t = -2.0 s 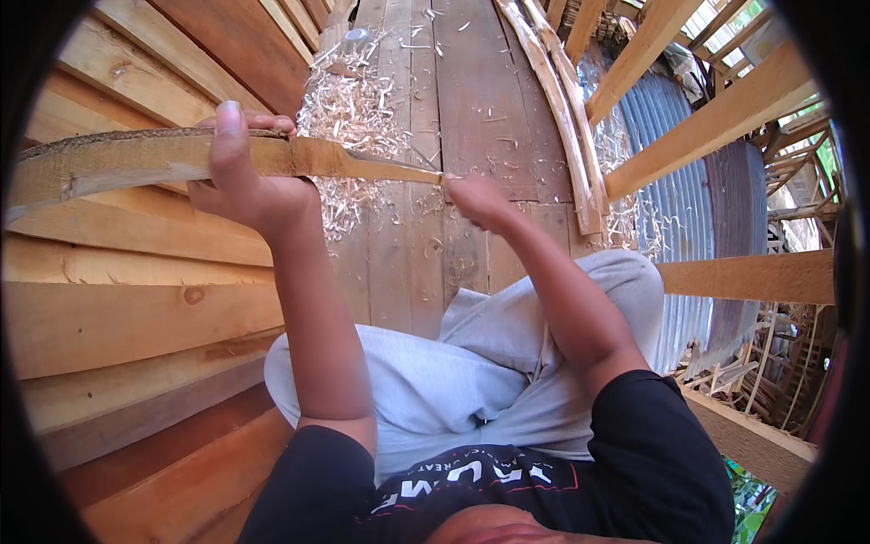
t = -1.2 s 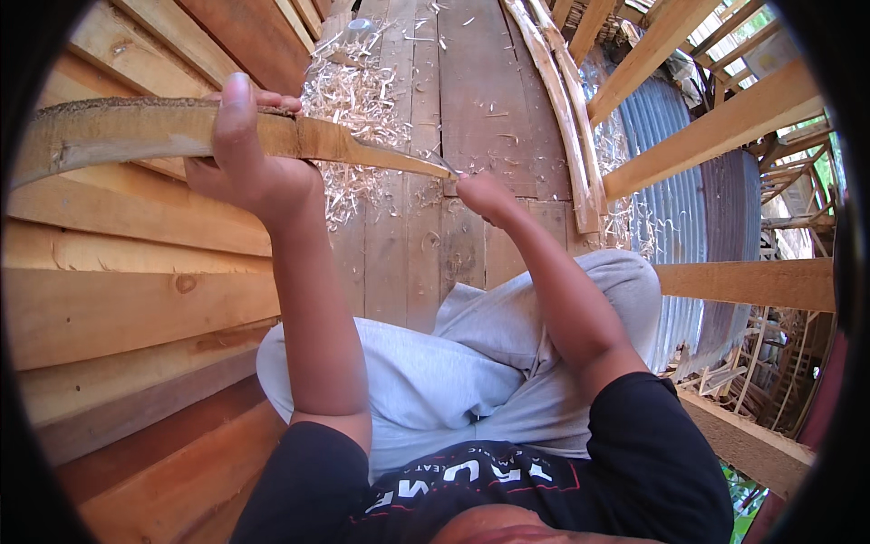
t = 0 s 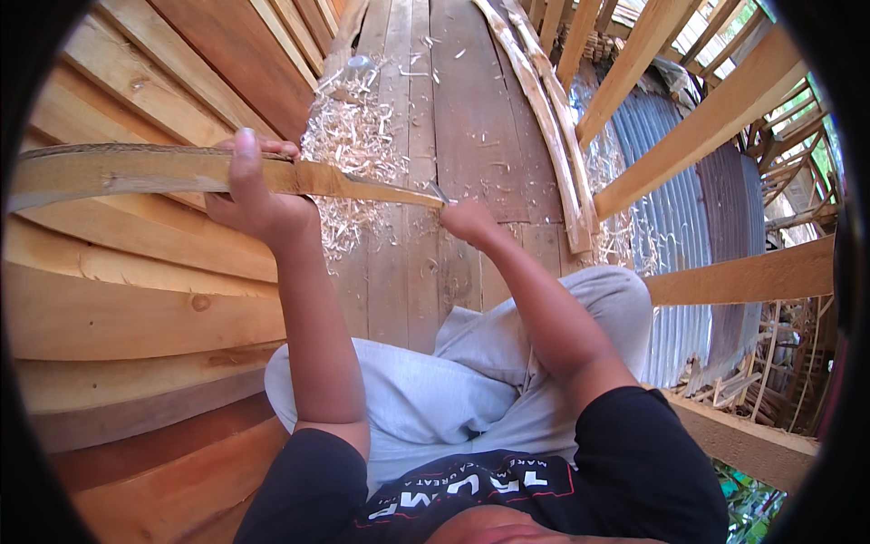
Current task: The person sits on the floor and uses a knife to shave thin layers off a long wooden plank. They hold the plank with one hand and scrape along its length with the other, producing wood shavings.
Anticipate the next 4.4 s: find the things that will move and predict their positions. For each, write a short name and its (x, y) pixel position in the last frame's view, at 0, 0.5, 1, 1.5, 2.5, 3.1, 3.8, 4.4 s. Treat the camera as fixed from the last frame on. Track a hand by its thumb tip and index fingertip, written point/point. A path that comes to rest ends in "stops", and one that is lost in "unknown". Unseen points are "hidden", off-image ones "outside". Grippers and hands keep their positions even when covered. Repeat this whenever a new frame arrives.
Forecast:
long tapered wooden plank: (207, 169) (172, 169) (114, 142) (94, 117) (97, 116) (113, 127) (179, 176) (209, 183)
knife with dark handle: (443, 197) (434, 197) (436, 197) (438, 195) (456, 199) (461, 190) (420, 181) (439, 199)
left hand: (239, 136)/(249, 145) (239, 142)/(245, 146) (251, 129)/(253, 135) (273, 129)/(267, 125) (259, 137)/(260, 125) (270, 148)/(255, 132) (262, 174)/(237, 152) (250, 169)/(236, 149)
right hand: (446, 206)/(459, 220) (441, 204)/(449, 226) (442, 211)/(452, 222) (441, 214)/(448, 219) (457, 215)/(457, 219) (457, 209)/(458, 222) (434, 200)/(437, 207) (448, 208)/(450, 232)

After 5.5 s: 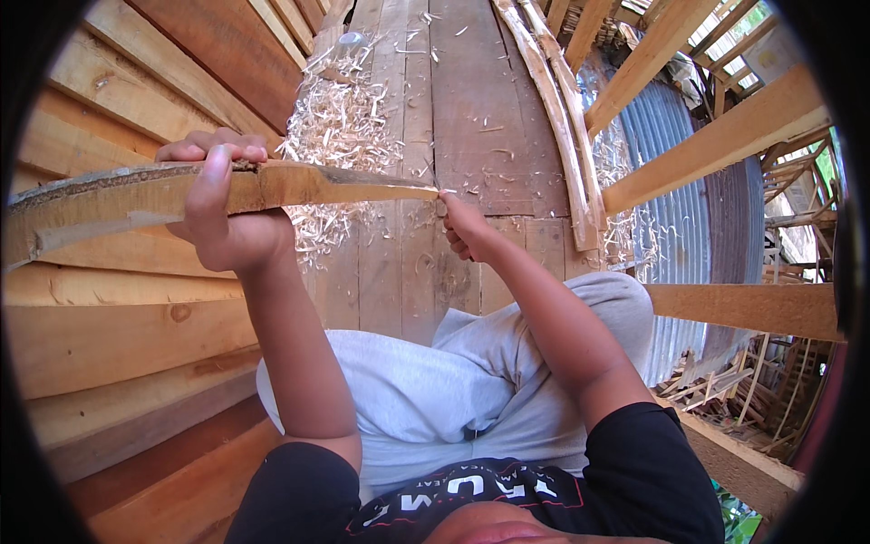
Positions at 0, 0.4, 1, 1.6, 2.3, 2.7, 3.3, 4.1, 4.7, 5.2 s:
long tapered wooden plank: (166, 193) (165, 193) (165, 192) (168, 189) (167, 188) (168, 187) (167, 196) (173, 185) (165, 183) (136, 175)
knife with dark handle: (439, 190) (439, 185) (442, 191) (453, 147) (444, 193) (413, 183) (401, 190) (444, 196) (436, 191) (443, 195)
left hand: (214, 168)/(198, 150) (216, 165)/(193, 151) (215, 162)/(192, 150) (216, 162)/(201, 145) (220, 155)/(198, 147) (215, 152)/(200, 151) (208, 157)/(193, 156) (216, 145)/(203, 149) (224, 145)/(208, 150) (237, 144)/(217, 147)
right hand: (444, 192)/(458, 222) (447, 189)/(450, 224) (444, 184)/(459, 216) (453, 161)/(452, 179) (453, 192)/(451, 228) (435, 188)/(437, 213) (422, 198)/(427, 207) (448, 211)/(450, 220) (440, 186)/(451, 218) (446, 200)/(445, 231)

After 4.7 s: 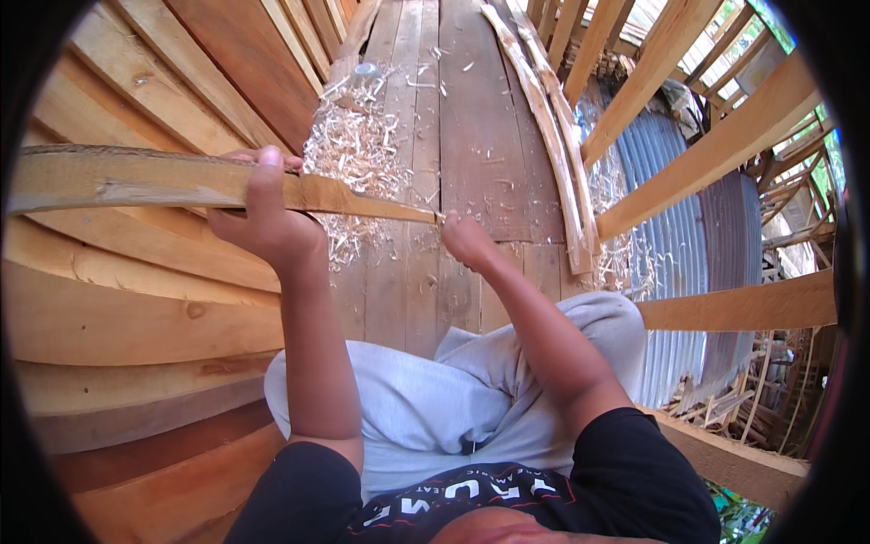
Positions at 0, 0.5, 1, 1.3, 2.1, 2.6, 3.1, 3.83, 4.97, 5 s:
long tapered wooden plank: (211, 181) (185, 170) (197, 179) (213, 180) (207, 183) (194, 180) (195, 183) (216, 176) (211, 182) (212, 184)
knife with dark handle: (440, 218) (447, 222) (456, 228) (425, 205) (437, 220) (420, 209) (415, 216) (455, 224) (410, 215) (409, 216)
left hand: (268, 156)/(251, 158) (281, 156)/(261, 157) (272, 153)/(270, 161) (271, 154)/(270, 160) (266, 153)/(248, 156) (267, 158)/(263, 159) (268, 161)/(263, 161) (274, 154)/(258, 156) (265, 150)/(231, 140) (265, 152)/(231, 140)
right hand: (444, 213)/(454, 244) (450, 227)/(448, 256) (459, 231)/(463, 256) (436, 218)/(445, 246) (438, 215)/(453, 245) (433, 203)/(438, 239) (427, 222)/(425, 234) (456, 233)/(458, 240) (431, 213)/(434, 230) (430, 213)/(432, 228)

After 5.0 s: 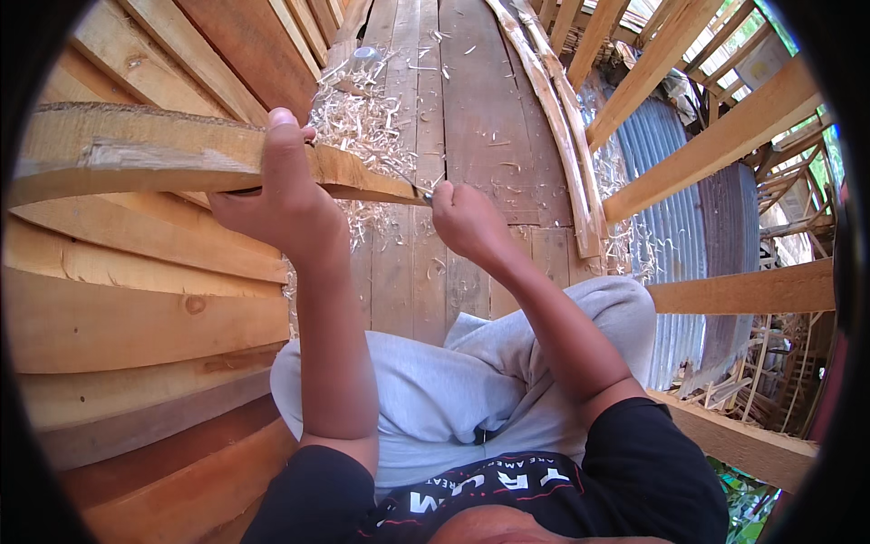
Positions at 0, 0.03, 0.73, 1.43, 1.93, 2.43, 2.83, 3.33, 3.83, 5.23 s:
long tapered wooden plank: (217, 154) (218, 155) (231, 153) (142, 139) (100, 94) (92, 69) (106, 36) (113, 42) (123, 83) (164, 146)
knife with dark handle: (423, 196) (421, 197) (427, 199) (454, 209) (462, 208) (470, 215) (468, 221) (484, 214) (486, 206) (452, 189)
left hand: (282, 117)/(241, 108) (281, 119)/(241, 108) (288, 112)/(257, 107) (271, 120)/(263, 125) (292, 105)/(273, 105) (301, 98)/(277, 94) (326, 98)/(304, 91) (305, 122)/(303, 97) (218, 144)/(306, 107) (254, 104)/(299, 135)
right hand: (445, 194)/(447, 211) (444, 194)/(444, 210) (447, 191)/(446, 216) (461, 216)/(461, 216) (465, 217)/(464, 227) (477, 227)/(472, 225) (482, 227)/(480, 220) (496, 217)/(494, 231) (497, 201)/(491, 220) (423, 194)/(426, 190)

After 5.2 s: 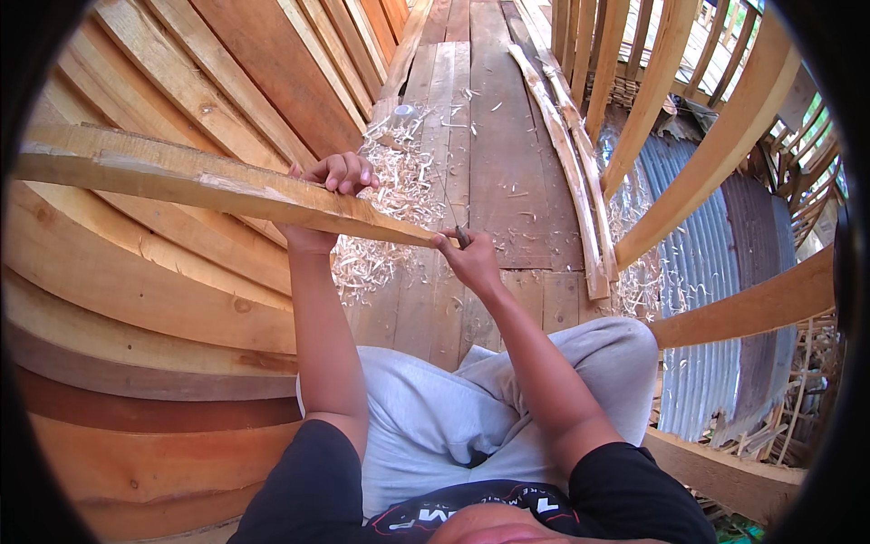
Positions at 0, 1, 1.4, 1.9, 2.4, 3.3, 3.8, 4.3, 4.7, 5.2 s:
long tapered wooden plank: (231, 186) (244, 191) (265, 188) stops
knife with dark handle: (461, 235) (452, 231) (471, 229) (470, 242) (475, 250) (474, 258) (477, 256) (492, 239) (467, 236) (467, 241)
left hand: (292, 166)/(323, 189) (272, 191)/(322, 180) (244, 191)/(285, 164) (301, 179)/(298, 171) (290, 190)/(299, 178) (283, 196)/(298, 175) (292, 191)/(298, 175) (299, 187)/(302, 174) (293, 189)/(300, 175) (291, 191)/(297, 174)
right hand: (434, 239)/(441, 237) (437, 238)/(438, 241) (483, 234)/(471, 258) (474, 256)/(481, 278) (481, 254)/(487, 276) (476, 261)/(479, 274) (478, 258)/(482, 272) (491, 225)/(492, 246) (470, 245)/(477, 266) (469, 239)/(481, 263)

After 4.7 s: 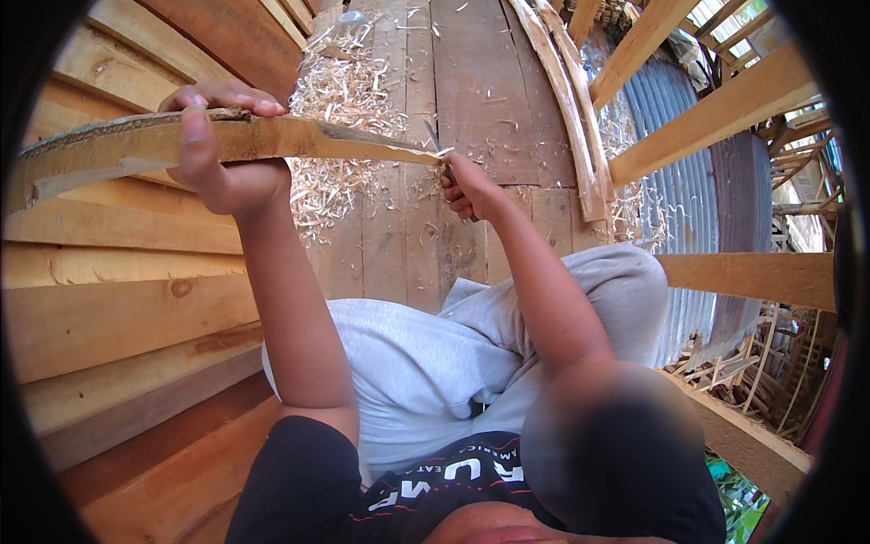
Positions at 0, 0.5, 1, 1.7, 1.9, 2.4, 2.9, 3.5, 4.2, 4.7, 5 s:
long tapered wooden plank: (163, 141) (157, 141) (162, 139) (163, 151) (150, 143) (134, 126) (165, 125) (157, 135) (164, 129) (168, 129) (162, 138)
knife with dark handle: (438, 148) (439, 154) (446, 159) (472, 138) (456, 145) (459, 154) (476, 141) (542, 140) (440, 157) stops
left hand: (190, 125)/(203, 101) (188, 129)/(199, 102) (190, 125)/(205, 101) (194, 132)/(206, 107) (218, 114)/(213, 99) (222, 104)/(216, 99) (205, 102)/(215, 83) (195, 113)/(205, 93) (206, 103)/(208, 93) (205, 108)/(214, 94) (197, 111)/(210, 98)
right hand: (443, 159)/(453, 184) (441, 152)/(458, 180) (442, 138)/(454, 172) (465, 165)/(477, 153) (455, 177)/(466, 159) (457, 180)/(469, 170) (469, 166)/(485, 168) (510, 134)/(513, 148) (451, 175)/(452, 182) (457, 170)/(462, 183) (453, 179)/(455, 186)

